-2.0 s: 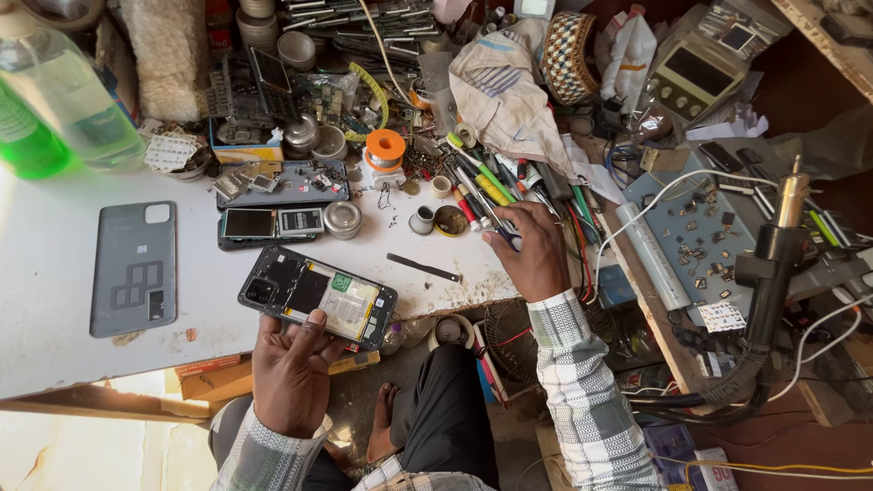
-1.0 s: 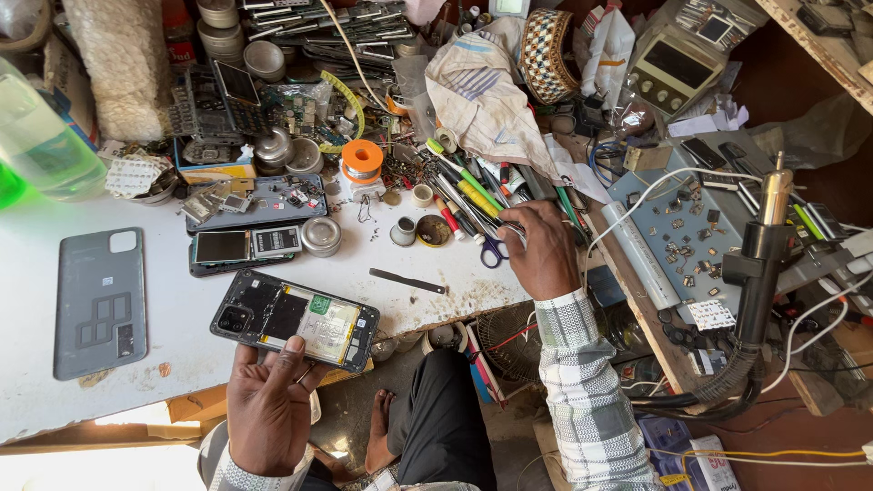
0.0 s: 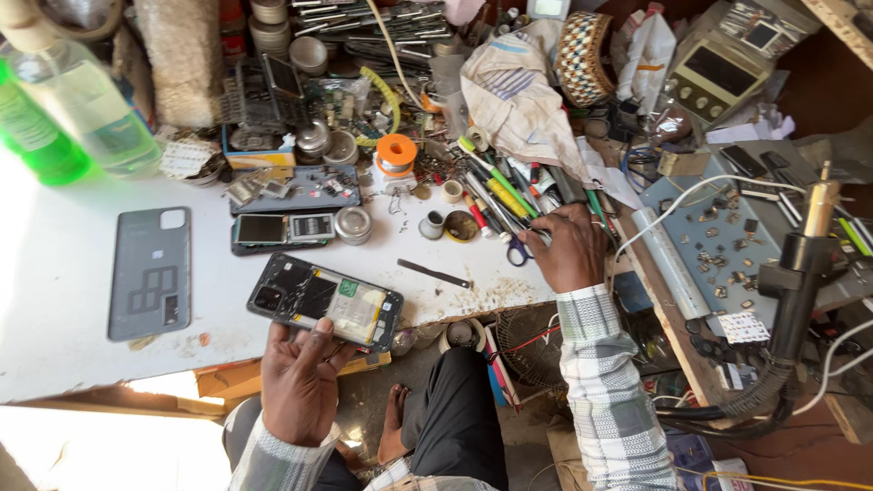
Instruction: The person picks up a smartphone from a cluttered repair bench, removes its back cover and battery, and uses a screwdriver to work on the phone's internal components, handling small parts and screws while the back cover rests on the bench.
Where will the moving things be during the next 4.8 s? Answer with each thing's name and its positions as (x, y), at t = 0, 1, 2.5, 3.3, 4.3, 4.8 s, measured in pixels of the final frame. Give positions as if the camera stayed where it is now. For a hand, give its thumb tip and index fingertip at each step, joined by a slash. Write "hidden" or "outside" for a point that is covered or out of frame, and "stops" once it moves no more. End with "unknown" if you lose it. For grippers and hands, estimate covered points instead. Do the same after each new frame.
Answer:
black smartphone with exposed battery: (325, 301) (324, 311) (286, 309) (284, 304) stops
slim black precision screwdriver: (535, 229) (510, 235) (375, 354) (388, 248) (347, 247) (346, 246)
left hand: (321, 326)/(310, 300) (316, 333)/(304, 303) (273, 379)/(264, 337) (277, 355)/(209, 246) (282, 347)/(222, 235) (277, 342)/(222, 234)
right hand: (524, 238)/(539, 228) (527, 215)/(544, 182) (362, 346)/(350, 314) (373, 264)/(377, 236) (340, 262)/(350, 213) (329, 265)/(342, 217)

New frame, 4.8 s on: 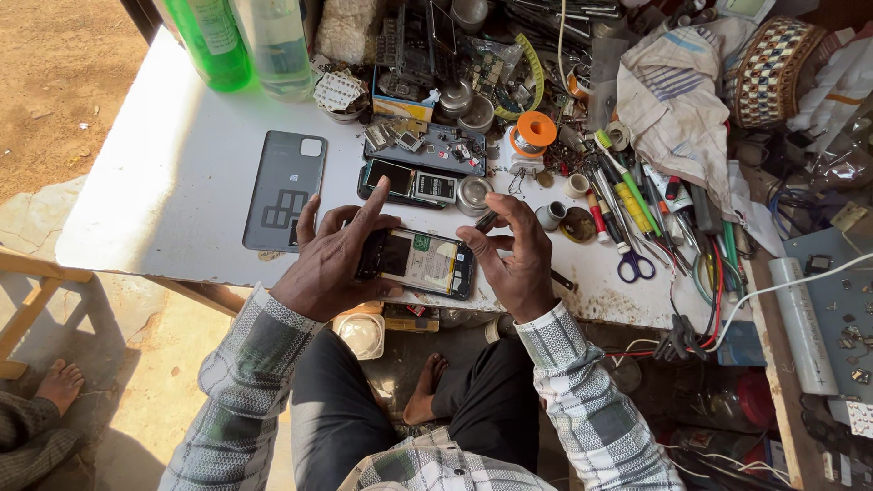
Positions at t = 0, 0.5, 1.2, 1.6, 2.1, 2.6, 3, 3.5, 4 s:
slim black precision screwdriver: (484, 222) (478, 226) (478, 228) (487, 227) (480, 226) (482, 221) (485, 223) (488, 220) (505, 217)
left hand: (392, 297)/(376, 181) (393, 302)/(378, 185) (398, 303)/(381, 185) (395, 304)/(378, 189) (400, 306)/(377, 188) (400, 304)/(377, 187) (407, 310)/(385, 193) (453, 252)/(457, 233) (455, 255)/(461, 237)
right hand: (461, 236)/(490, 192) (462, 241)/(485, 198) (459, 246)/(485, 200) (465, 237)/(487, 201) (470, 226)/(474, 193) (489, 222)/(486, 185) (488, 218)/(492, 179) (474, 239)/(490, 191) (497, 224)/(569, 175)

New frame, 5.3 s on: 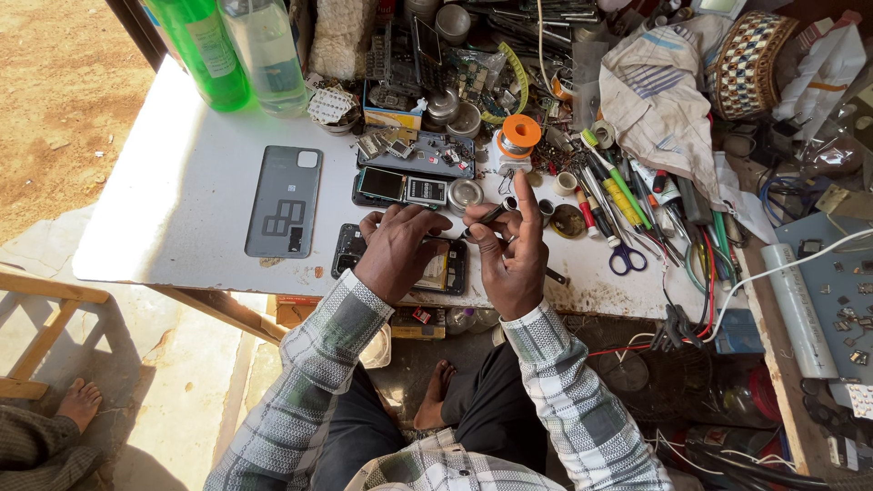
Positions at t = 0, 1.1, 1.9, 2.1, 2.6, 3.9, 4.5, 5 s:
left hand: (445, 251)/(445, 229) (427, 247)/(440, 210) (425, 248)/(438, 213) (429, 246)/(440, 212) (424, 247)/(437, 214) (431, 252)/(440, 234) (436, 252)/(443, 234) (406, 231)/(424, 202)
right hand: (475, 224)/(522, 174) (473, 234)/(508, 188) (467, 241)/(487, 197) (447, 233)/(474, 184) (441, 230)/(477, 167) (472, 230)/(515, 176) (474, 234)/(499, 186) (455, 241)/(482, 195)

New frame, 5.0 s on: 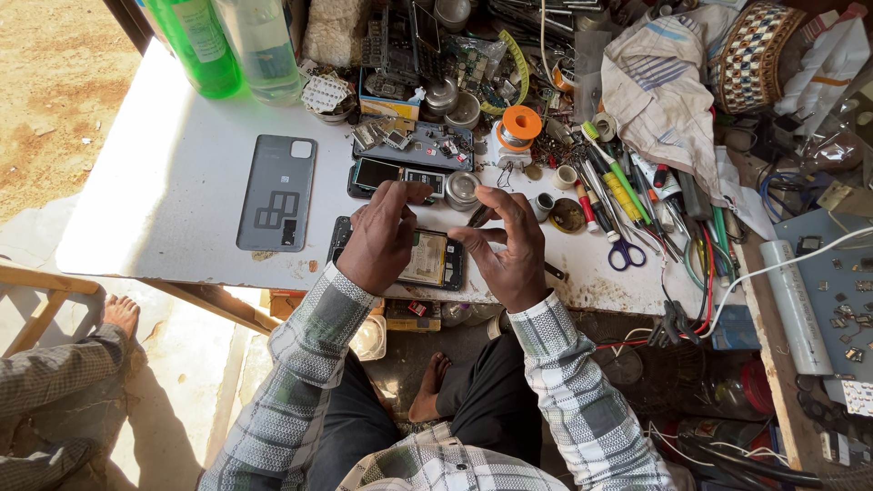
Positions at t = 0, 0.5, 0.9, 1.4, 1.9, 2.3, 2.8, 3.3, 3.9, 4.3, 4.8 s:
left hand: (403, 224)/(423, 194) (404, 223)/(424, 193) (403, 224)/(426, 194) (433, 248)/(445, 223) (443, 252)/(452, 240) (441, 251)/(451, 241) (440, 250)/(448, 240) (442, 251)/(450, 237) (426, 248)/(442, 204) stops
right hand: (455, 234)/(483, 186) (460, 227)/(482, 182) (465, 228)/(484, 184) (459, 227)/(481, 188) (463, 214)/(477, 185) (463, 216)/(474, 184) (473, 215)/(479, 176) (479, 220)/(547, 166) (467, 229)/(511, 171) (467, 235)/(510, 179) (476, 236)/(517, 182)

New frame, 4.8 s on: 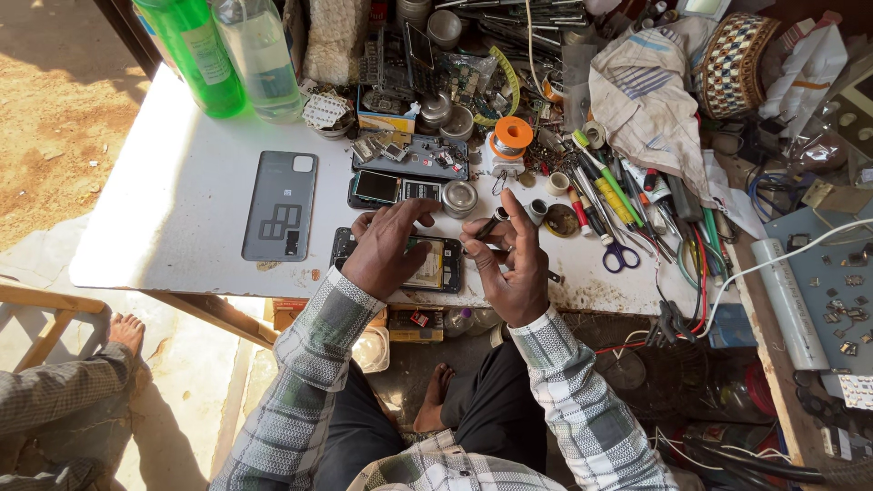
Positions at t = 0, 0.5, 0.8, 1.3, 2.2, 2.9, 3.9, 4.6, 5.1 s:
left hand: (421, 253)/(435, 208) (423, 253)/(437, 212) (420, 252)/(435, 210) (419, 250)/(436, 212) (424, 299)/(436, 243) (423, 316)/(427, 250) (426, 292)/(433, 250) (430, 281)/(437, 244) (424, 293)/(417, 232)
right hand: (471, 242)/(508, 189) (469, 249)/(497, 199) (462, 242)/(480, 200) (456, 247)/(478, 209) (464, 235)/(468, 207) (456, 249)/(470, 211) (469, 234)/(474, 192) (488, 233)/(546, 177) (479, 258)/(517, 205)

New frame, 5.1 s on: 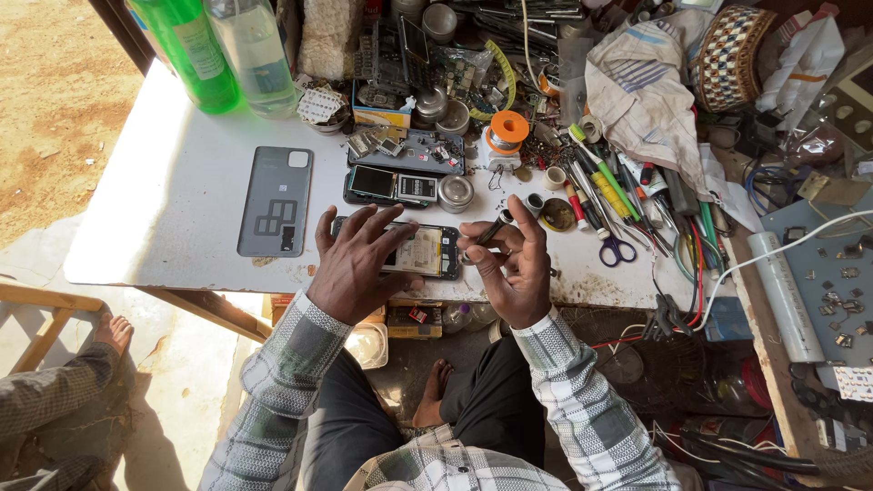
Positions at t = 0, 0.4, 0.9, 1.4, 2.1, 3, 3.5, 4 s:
slim black precision screwdriver: (486, 235) (482, 242) (478, 249) stops
right hand: (475, 252)/(513, 198) (470, 260)/(497, 209) (469, 264)/(492, 216) (460, 268)/(483, 227) (476, 263)/(480, 225) (476, 258)/(471, 219) (475, 265)/(474, 226) (467, 266)/(474, 230)

